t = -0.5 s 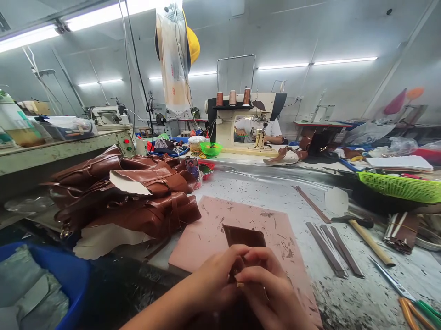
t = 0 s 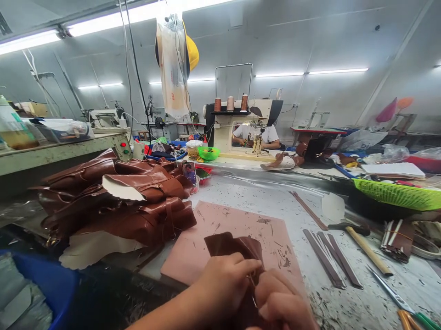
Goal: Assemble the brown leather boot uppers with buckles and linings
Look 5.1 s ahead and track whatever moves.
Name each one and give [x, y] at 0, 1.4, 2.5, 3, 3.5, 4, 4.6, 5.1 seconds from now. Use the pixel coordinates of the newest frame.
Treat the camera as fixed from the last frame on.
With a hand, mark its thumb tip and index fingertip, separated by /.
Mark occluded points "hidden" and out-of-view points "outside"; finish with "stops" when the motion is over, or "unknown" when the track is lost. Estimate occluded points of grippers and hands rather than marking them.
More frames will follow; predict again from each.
brown leather boot upper with buckle: [238, 280] [246, 288] [241, 285] [242, 288] [246, 288] [251, 300] stops
left hand: [246, 284]/[260, 272] [247, 279]/[249, 273] [244, 272]/[247, 260] [251, 276]/[251, 264] [263, 301]/[260, 290] [260, 299]/[262, 288] [261, 302]/[259, 290] [266, 305]/[255, 288]
right hand: [258, 317]/[260, 310] [255, 260]/[250, 254] [268, 288]/[258, 265] [263, 275]/[258, 285] [267, 282]/[254, 277] [270, 264]/[273, 271] [271, 272]/[269, 275] [268, 275]/[264, 275]

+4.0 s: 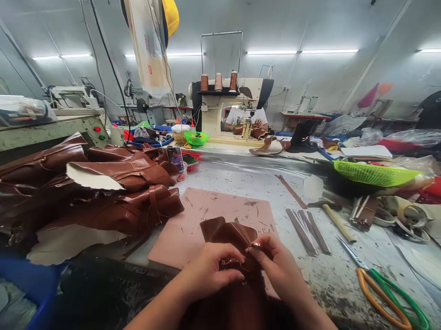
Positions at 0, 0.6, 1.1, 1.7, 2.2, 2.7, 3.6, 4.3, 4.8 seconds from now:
brown leather boot upper with buckle: [233, 280] [235, 280] [235, 278] [230, 283] [228, 286] [226, 285] [230, 288] [230, 275] [227, 272]
left hand: [241, 278]/[244, 268] [242, 280]/[241, 270] [246, 282]/[237, 268] [242, 266]/[235, 256] [240, 263]/[238, 262] [241, 262]/[240, 261] [244, 274]/[240, 276] [238, 263]/[236, 258] [233, 258]/[229, 256]
right hand: [252, 245]/[255, 251] [252, 253]/[250, 256] [249, 256]/[245, 256] [248, 270]/[240, 264] [250, 264]/[245, 265] [247, 275]/[238, 268] [253, 284]/[245, 274] [244, 256]/[236, 259] [237, 265]/[232, 265]

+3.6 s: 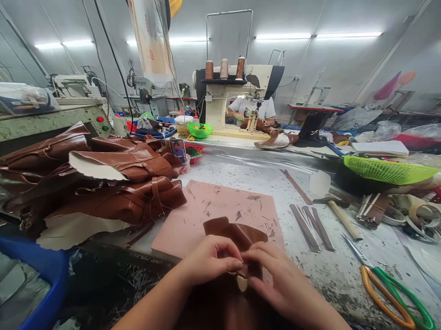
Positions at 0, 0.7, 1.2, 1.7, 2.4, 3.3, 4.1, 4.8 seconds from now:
brown leather boot upper with buckle: [231, 280] [231, 267] [228, 264] [226, 262] [226, 262] [225, 267] stops
left hand: [245, 267]/[241, 268] [240, 256]/[237, 250] [234, 251]/[230, 248] [225, 266]/[225, 249] [221, 284]/[238, 241] [217, 260]/[227, 258] [234, 261]/[223, 259] [232, 275]/[228, 265]
right hand: [253, 276]/[246, 267] [246, 250]/[237, 252] [238, 258]/[233, 257] [241, 257]/[236, 248] [233, 266]/[228, 256] [239, 257]/[238, 262] [234, 267]/[230, 261] [237, 260]/[235, 264]

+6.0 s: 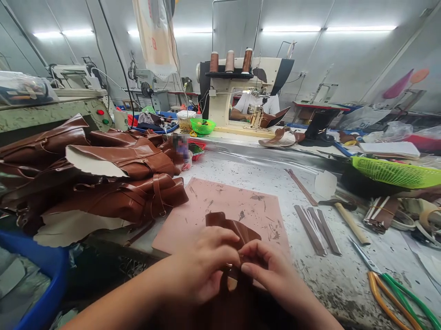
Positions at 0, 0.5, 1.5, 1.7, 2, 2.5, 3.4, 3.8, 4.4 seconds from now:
brown leather boot upper with buckle: [231, 277] [231, 275] [230, 275] [230, 275] [227, 275] [225, 275] [224, 283] stops
left hand: [227, 277]/[239, 270] [231, 289]/[226, 297] [226, 275]/[233, 283] [222, 275]/[231, 284] [224, 284]/[231, 289] [220, 281]/[226, 285] [220, 286]/[229, 288] [227, 300]/[231, 298] [230, 276]/[248, 261]
right hand: [243, 264]/[239, 258] [243, 273]/[235, 268] [241, 260]/[230, 259] [236, 265]/[229, 258] [232, 266]/[228, 260] [234, 265]/[235, 267] [240, 264]/[233, 257] [239, 278]/[236, 271] [246, 266]/[243, 262]

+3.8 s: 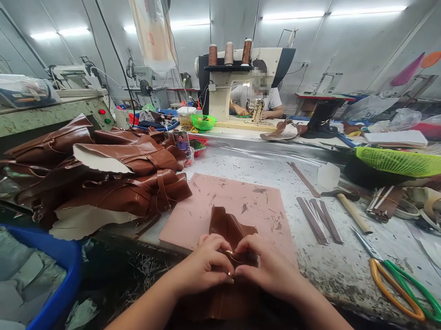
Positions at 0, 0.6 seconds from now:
left hand: [230, 285]/[234, 283] [233, 263]/[249, 249]
right hand: [241, 265]/[238, 259] [248, 253]/[245, 250]

